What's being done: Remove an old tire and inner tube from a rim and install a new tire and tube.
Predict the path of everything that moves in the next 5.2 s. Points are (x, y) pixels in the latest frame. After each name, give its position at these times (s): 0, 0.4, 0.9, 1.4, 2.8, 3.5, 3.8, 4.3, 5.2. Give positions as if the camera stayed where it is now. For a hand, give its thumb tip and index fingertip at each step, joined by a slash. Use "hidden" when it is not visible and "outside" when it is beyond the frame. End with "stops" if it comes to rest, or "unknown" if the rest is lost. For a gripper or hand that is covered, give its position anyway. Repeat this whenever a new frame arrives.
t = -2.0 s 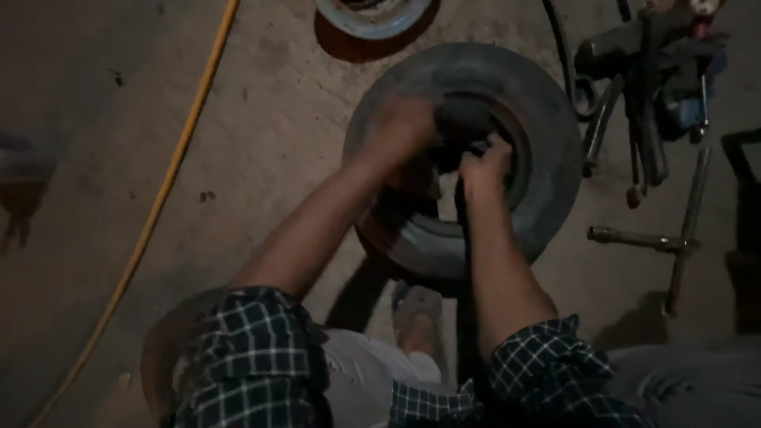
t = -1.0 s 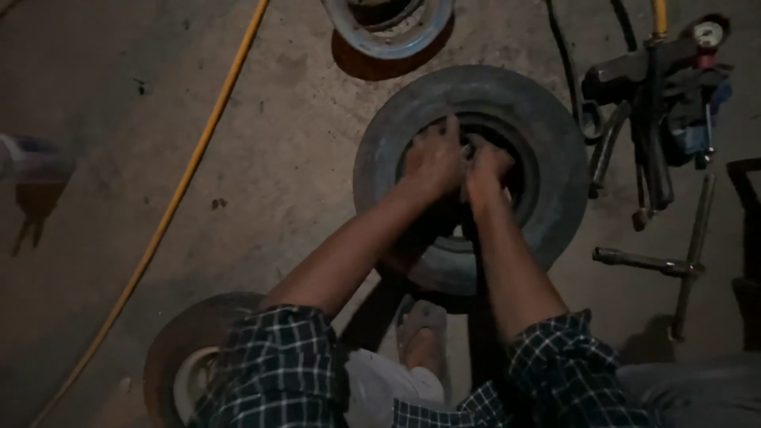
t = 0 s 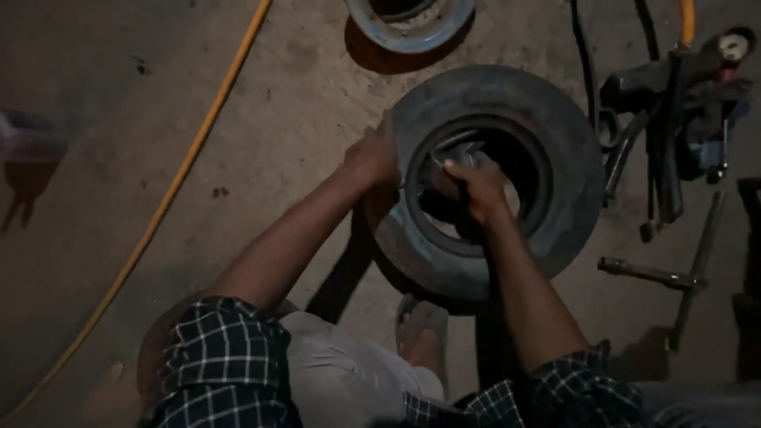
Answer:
black rubber tire: (485, 182) (491, 179) (485, 181) (478, 179) (480, 180) (458, 175) (446, 152) (447, 148) (446, 159)
black inner tube: (452, 176) (444, 174) (440, 169) (437, 168) (429, 179) hidden hidden hidden hidden
left hand: (406, 178)/(385, 110) (407, 178)/(387, 106) (398, 171)/(382, 103) (402, 180)/(383, 104) (405, 173)/(383, 105) (425, 157)/(399, 91) (404, 141)/(398, 68) (411, 132)/(395, 69) (444, 207)/(465, 200)
right hand: (457, 156)/(463, 146) (450, 142)/(460, 140) (440, 153)/(447, 145) (444, 157)/(453, 150) (442, 132)/(416, 151) (505, 160)/(557, 104) (502, 159)/(551, 115) (488, 169)/(542, 106) (495, 159)/(530, 96)

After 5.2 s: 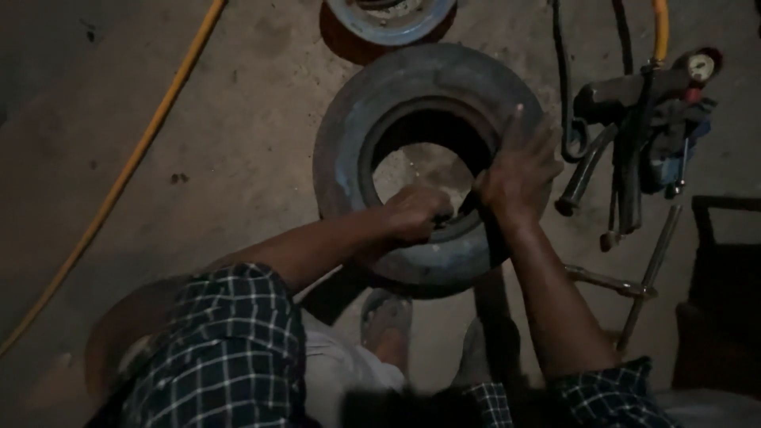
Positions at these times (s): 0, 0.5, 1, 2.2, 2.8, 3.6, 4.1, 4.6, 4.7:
black rubber tire: (432, 166) (436, 164) (423, 182) (456, 216) (499, 236) (484, 205) stops
blue metal rim half: (390, 12) (390, 12) (390, 12) (639, 38) (601, 200) (580, 204) (621, 211) (631, 254) (618, 255)
left hand: (426, 215)/(448, 209) (437, 229)/(455, 206) (399, 125)/(361, 78) (414, 172)/(390, 133) (435, 162)/(398, 115) (476, 184)/(461, 178) (501, 176)/(501, 151) (498, 236)/(502, 216) (494, 215)/(491, 185)
right hand: (482, 169)/(526, 106) (486, 158)/(527, 106) (481, 94)/(512, 50) (733, 130)/(726, 136) (624, 246)/(625, 250) (631, 222)/(639, 209) (648, 262)/(668, 233) (694, 252)/(712, 237) (677, 260)/(700, 237)

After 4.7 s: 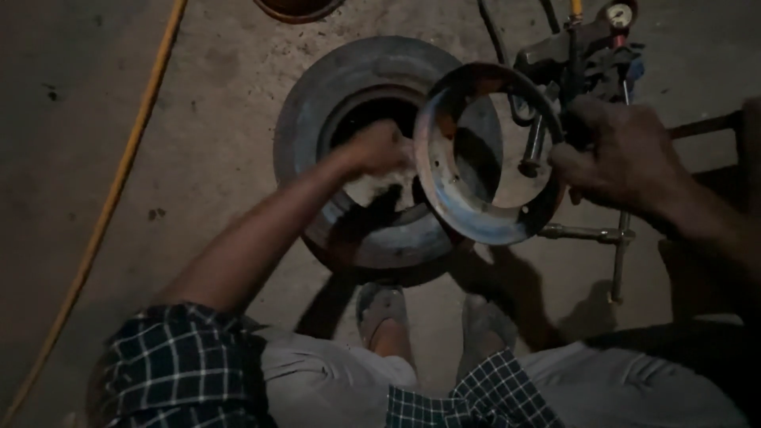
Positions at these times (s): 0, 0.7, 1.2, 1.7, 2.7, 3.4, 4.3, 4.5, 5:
blue metal rim half: (490, 153) (447, 131) (414, 59) (317, 68) (322, 98) (336, 101) (485, 75) (461, 67) (468, 84)
left hand: (411, 159)/(408, 134) (371, 125)/(379, 104) (337, 52)/(336, 46) (270, 84)/(264, 84) (289, 126)/(284, 132) (316, 157)/(322, 158) (409, 194)/(407, 186) (431, 200)/(418, 202) (432, 193)/(435, 166)
right hand: (552, 153)/(570, 130) (515, 178)/(524, 160) (521, 66)/(528, 49) (428, 185)/(422, 180) (432, 179)/(427, 180) (431, 185)/(423, 174) (557, 113)/(549, 105) (525, 115)/(530, 100) (536, 132)/(534, 129)

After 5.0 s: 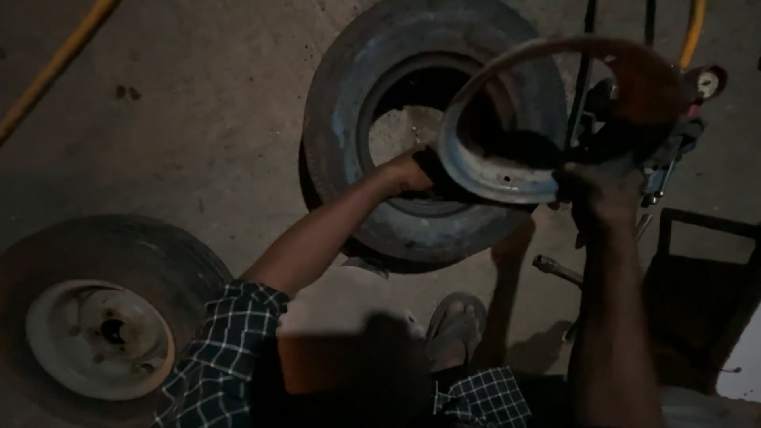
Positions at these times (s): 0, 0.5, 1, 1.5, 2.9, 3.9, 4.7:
blue metal rim half: (559, 119) (507, 155) (511, 145) (500, 160) (480, 118) (464, 122) (474, 81)
left hand: (448, 196)/(458, 163) (455, 140)/(463, 143) (455, 149)/(467, 156) (438, 139)/(454, 143) (411, 129)/(398, 99) (402, 157)/(378, 148) (394, 87)/(389, 64)
right hand: (574, 176)/(572, 170) (561, 158)/(559, 146) (544, 166)/(544, 153) (523, 175)/(521, 165) (517, 157)/(529, 149) (513, 160)/(546, 142) (532, 127)/(553, 104)

